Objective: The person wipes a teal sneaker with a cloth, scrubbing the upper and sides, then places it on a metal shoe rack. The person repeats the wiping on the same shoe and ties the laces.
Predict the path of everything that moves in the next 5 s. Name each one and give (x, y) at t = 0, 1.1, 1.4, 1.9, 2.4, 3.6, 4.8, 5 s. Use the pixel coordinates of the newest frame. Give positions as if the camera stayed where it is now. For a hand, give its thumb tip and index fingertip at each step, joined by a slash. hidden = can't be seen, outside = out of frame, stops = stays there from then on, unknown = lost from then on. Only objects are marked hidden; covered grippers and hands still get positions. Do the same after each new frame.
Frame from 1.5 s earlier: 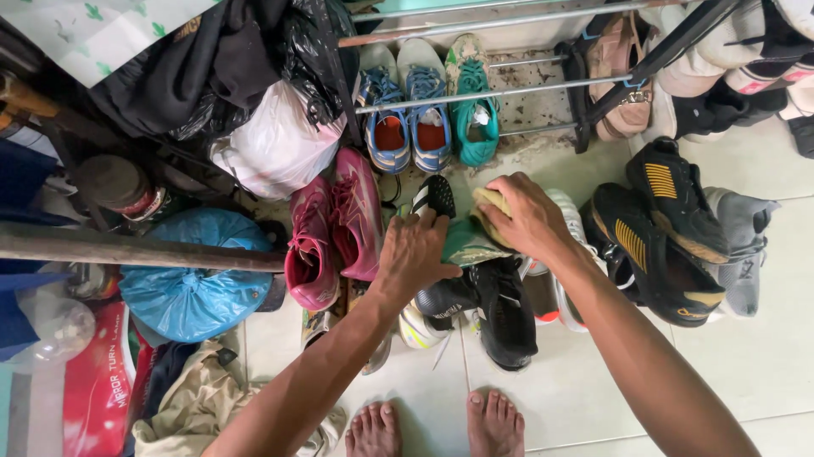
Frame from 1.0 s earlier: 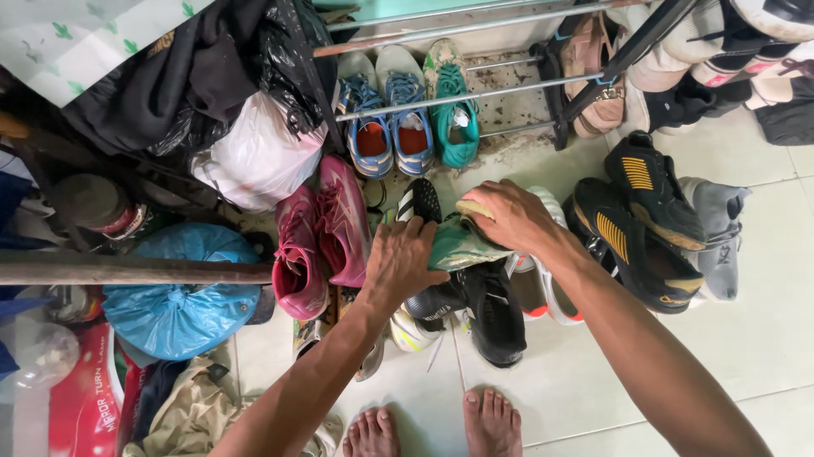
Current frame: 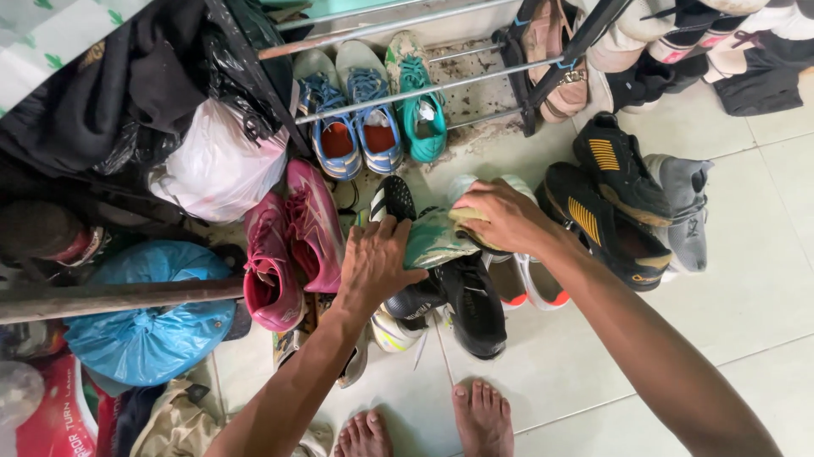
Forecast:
teal and white sneaker: (435, 239) (432, 237) (430, 223) (431, 223) (434, 227) (437, 230) (431, 210) (432, 213)
yellow cleaning cloth with dark edge: (468, 223) (463, 219) (471, 211) (470, 208) (468, 194) (496, 211) (512, 178) (514, 175)
left hand: (426, 277)/(406, 226) (427, 275)/(402, 224) (424, 269)/(395, 221) (426, 264)/(395, 220) (427, 269)/(402, 223) (410, 269)/(407, 214) (410, 256)/(387, 200) (408, 261)/(388, 205)
right hand: (463, 223)/(457, 211) (447, 233)/(443, 197) (462, 214)/(463, 187) (462, 211)/(459, 184) (467, 202)/(459, 181) (481, 216)/(491, 190) (507, 166)/(504, 154) (508, 166)/(507, 156)

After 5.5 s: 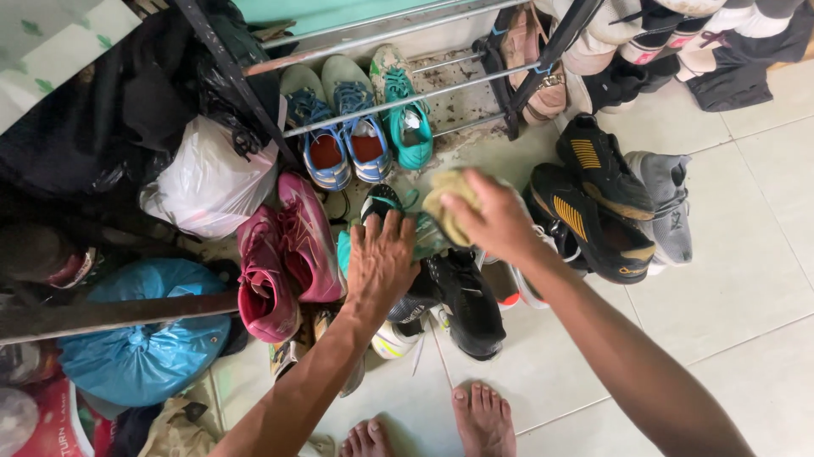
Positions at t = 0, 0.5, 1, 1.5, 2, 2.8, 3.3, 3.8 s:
teal and white sneaker: (424, 237) (412, 235) (412, 236) (413, 235) (418, 229) (418, 253) (410, 254) (419, 251)
yellow cleaning cloth with dark edge: (449, 203) (464, 209) (471, 203) (448, 212) (480, 211) (483, 205) (427, 213) (443, 212)
left hand: (410, 267)/(404, 231) (417, 267)/(384, 211) (404, 270)/(375, 252) (404, 271)/(376, 256) (390, 263)/(372, 200) (409, 264)/(399, 218) (422, 285)/(401, 231) (428, 284)/(402, 231)
right hand: (432, 200)/(442, 190) (468, 203)/(472, 208) (463, 193)/(473, 195) (451, 208)/(450, 199) (475, 191)/(480, 202) (491, 180)/(492, 187) (421, 212)/(430, 205) (441, 208)/(446, 199)

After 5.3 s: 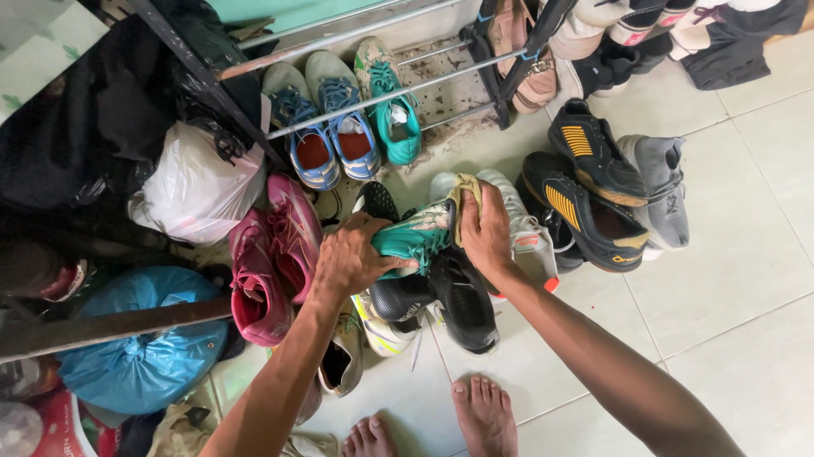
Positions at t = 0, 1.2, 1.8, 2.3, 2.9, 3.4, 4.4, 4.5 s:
teal and white sneaker: (410, 239) (389, 258) (377, 261) (370, 261) (375, 264) (394, 256) (390, 174) (427, 265)
yellow cleaning cloth with dark edge: (464, 203) (401, 231) (406, 266) (399, 264) (391, 259) (417, 246) (402, 212) (398, 209)
left hand: (416, 266)/(391, 231) (393, 285)/(360, 228) (382, 293)/(357, 225) (375, 288)/(351, 226) (380, 290)/(354, 224) (381, 283)/(351, 218) (363, 219)/(372, 144) (397, 217)/(401, 155)
right hand: (470, 191)/(469, 183) (395, 225)/(402, 221) (396, 268)/(381, 240) (386, 258)/(377, 233) (377, 240)/(376, 226) (409, 236)/(406, 219) (407, 176)/(396, 136) (404, 160)/(385, 130)

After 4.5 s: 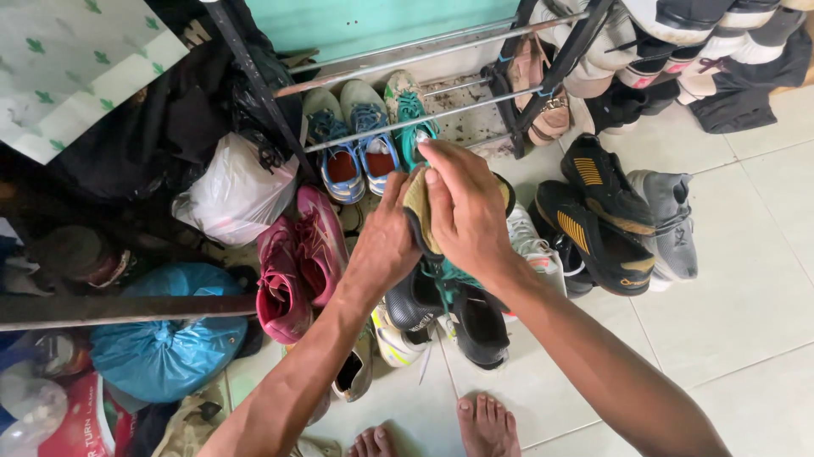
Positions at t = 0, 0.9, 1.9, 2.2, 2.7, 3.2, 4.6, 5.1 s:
teal and white sneaker: (445, 270) (401, 276) (433, 264) (437, 217) (401, 237) (381, 242) (386, 244) (405, 249)
yellow cleaning cloth with dark edge: (425, 211) (451, 226) (475, 239) (500, 194) (446, 236) (423, 238) (410, 261) (435, 243)
left hand: (419, 225)/(427, 169) (416, 228)/(409, 243) (449, 263)/(435, 264) (460, 237)/(452, 232) (446, 281)/(430, 272) (425, 296)/(412, 288) (363, 203)/(359, 196) (372, 229)/(360, 208)
right hand: (434, 169)/(419, 142) (432, 208)/(446, 200) (436, 201)/(427, 208) (496, 159)/(463, 150) (433, 213)/(433, 223) (408, 223)/(418, 237) (401, 267)/(406, 232) (448, 260)/(413, 214)

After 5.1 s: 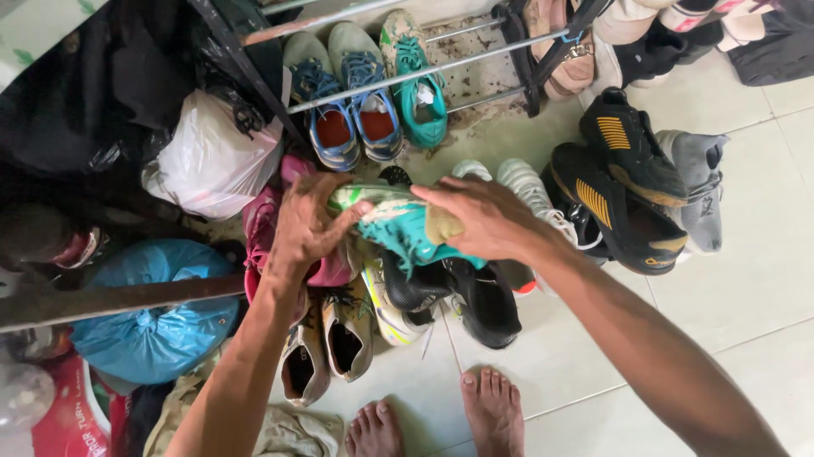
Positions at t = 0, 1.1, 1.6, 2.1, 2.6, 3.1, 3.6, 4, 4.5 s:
teal and white sneaker: (407, 228) (434, 247) (445, 240) (432, 249) (450, 266) (447, 256) (439, 223) (444, 221) (429, 225)
yellow cleaning cloth with dark edge: (441, 222) (446, 204) (469, 185) (444, 211) (443, 235) (452, 232) (408, 240) (420, 212) (392, 241)
left hand: (370, 207)/(356, 181) (421, 269)/(402, 223) (423, 270)/(402, 223) (421, 268)/(399, 219) (439, 234)/(434, 186) (468, 214)/(458, 177) (405, 234)/(397, 210) (426, 201)/(423, 196) (386, 229)/(376, 201)
right hand: (456, 242)/(417, 189) (412, 206)/(424, 187) (442, 188)/(451, 168) (418, 206)/(417, 180) (457, 189)/(440, 138) (450, 198)/(459, 203) (457, 175)/(466, 199) (454, 171)/(469, 196) (448, 170)/(466, 192)

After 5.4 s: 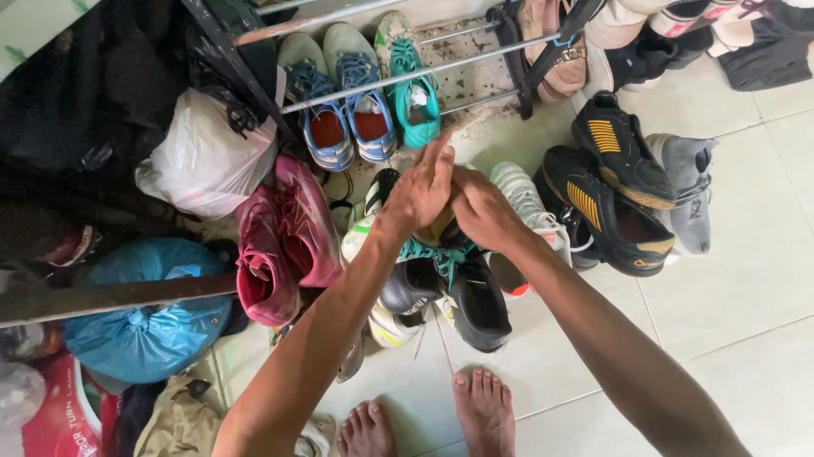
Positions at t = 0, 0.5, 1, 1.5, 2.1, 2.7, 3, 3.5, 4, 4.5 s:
teal and white sneaker: (426, 248) (427, 248) (419, 250) (431, 215) (429, 219) (426, 214) (430, 221) (417, 240) (418, 238) (447, 220)
yellow cleaning cloth with dark edge: (439, 226) (428, 212) (426, 221) (470, 191) (452, 200) (453, 209) (472, 202) (481, 196) (490, 190) (498, 184)
left hand: (453, 148)/(455, 130) (430, 251)/(400, 217) (425, 260)/(403, 221) (411, 245)/(413, 219) (433, 258)/(401, 199) (436, 251)/(397, 197) (430, 265)/(400, 201) (429, 266)/(381, 191) (431, 267)/(396, 187) (427, 274)/(411, 204)
right hand: (446, 184)/(434, 176) (444, 215)/(425, 202) (420, 226)/(432, 226) (458, 170)/(456, 154) (448, 206)/(443, 200) (449, 201)/(449, 197) (466, 191)/(457, 188) (417, 220)/(427, 225) (418, 221)/(427, 228) (490, 169)/(494, 173)

